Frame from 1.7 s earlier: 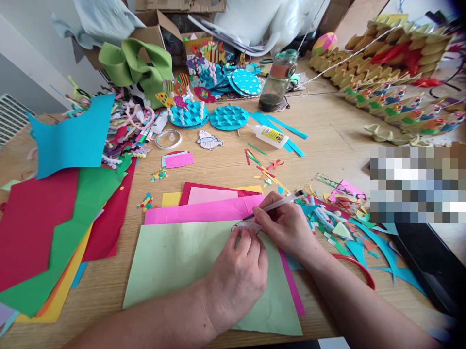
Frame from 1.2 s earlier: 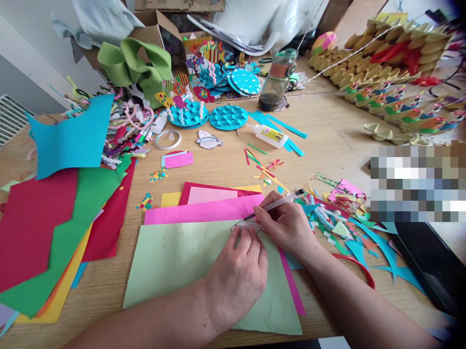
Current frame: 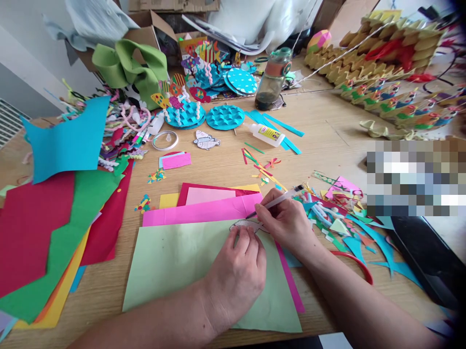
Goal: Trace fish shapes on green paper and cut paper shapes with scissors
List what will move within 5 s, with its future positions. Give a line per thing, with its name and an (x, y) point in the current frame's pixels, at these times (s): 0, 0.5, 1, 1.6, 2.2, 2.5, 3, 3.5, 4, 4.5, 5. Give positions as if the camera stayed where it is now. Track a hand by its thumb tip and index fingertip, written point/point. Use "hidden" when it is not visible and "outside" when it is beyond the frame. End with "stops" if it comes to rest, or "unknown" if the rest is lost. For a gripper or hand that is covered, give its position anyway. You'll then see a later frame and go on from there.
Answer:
clear pen with black tip: (274, 202) (275, 201) (276, 201) (276, 201) (270, 204) stops

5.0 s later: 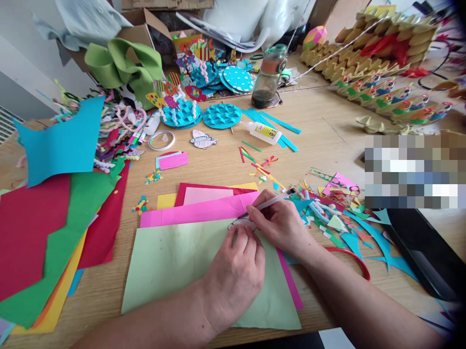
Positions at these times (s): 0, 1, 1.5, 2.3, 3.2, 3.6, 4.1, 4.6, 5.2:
clear pen with black tip: (265, 204) (269, 201) stops
right hand: (249, 208)/(255, 217) (252, 206)/(258, 215) (254, 205)/(258, 214) (256, 205)/(261, 214) stops

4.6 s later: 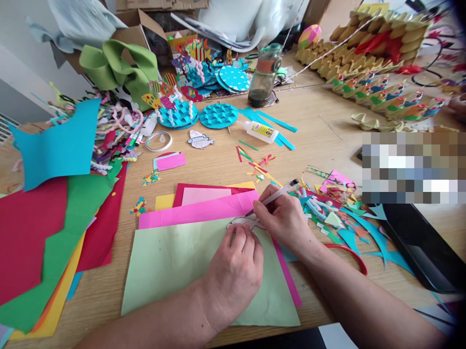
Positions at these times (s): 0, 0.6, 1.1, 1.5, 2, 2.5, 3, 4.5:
clear pen with black tip: (271, 198) (269, 199) (269, 199) (270, 199) (276, 198) (283, 199) (343, 185) (276, 232)
left hand: (254, 253)/(253, 234) (254, 253)/(253, 234) (255, 253)/(254, 234) (254, 253)/(254, 234) (254, 253)/(254, 234) (250, 249)/(255, 235) (227, 229)/(250, 221) (226, 233)/(254, 219)
right hand: (256, 204)/(262, 211) (254, 204)/(260, 214) (254, 203)/(259, 213) (255, 203)/(260, 212) (257, 202)/(261, 211) (260, 201)/(266, 212) (310, 180)/(319, 192) (254, 233)/(261, 240)

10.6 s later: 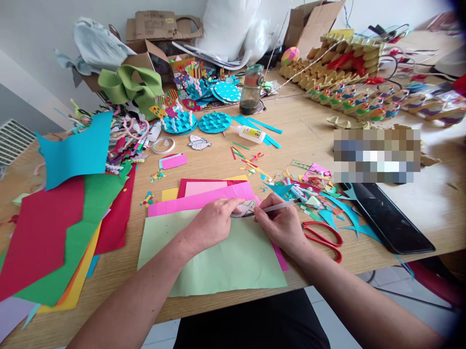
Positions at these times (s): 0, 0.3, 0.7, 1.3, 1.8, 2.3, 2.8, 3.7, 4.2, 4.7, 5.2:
clear pen with black tip: (272, 207) (274, 207) (276, 206) (276, 207) (276, 209) (273, 209) (265, 213) (262, 213) (264, 213) (265, 213) (267, 212)
right hand: (255, 209)/(262, 216) (256, 208)/(263, 215) (257, 207)/(265, 215) (258, 208)/(264, 215) (258, 208)/(263, 215) (257, 209)/(263, 216) (247, 214)/(253, 219) (245, 214)/(251, 219) (246, 214)/(252, 219) (248, 213)/(254, 219) (250, 213)/(255, 219)

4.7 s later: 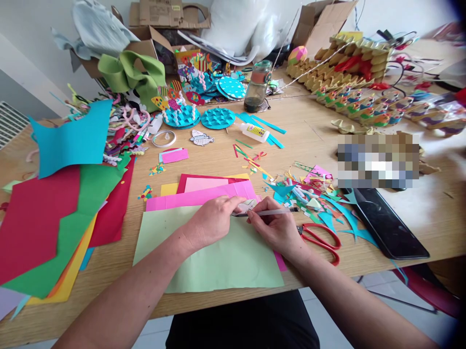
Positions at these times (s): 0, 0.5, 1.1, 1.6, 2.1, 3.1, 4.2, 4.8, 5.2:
clear pen with black tip: (267, 212) (268, 212) (270, 211) (272, 210) (274, 209) stops
right hand: (249, 212)/(255, 219) (250, 212)/(256, 218) (253, 210)/(258, 218) (255, 209)/(260, 217) (256, 209)/(261, 215) stops

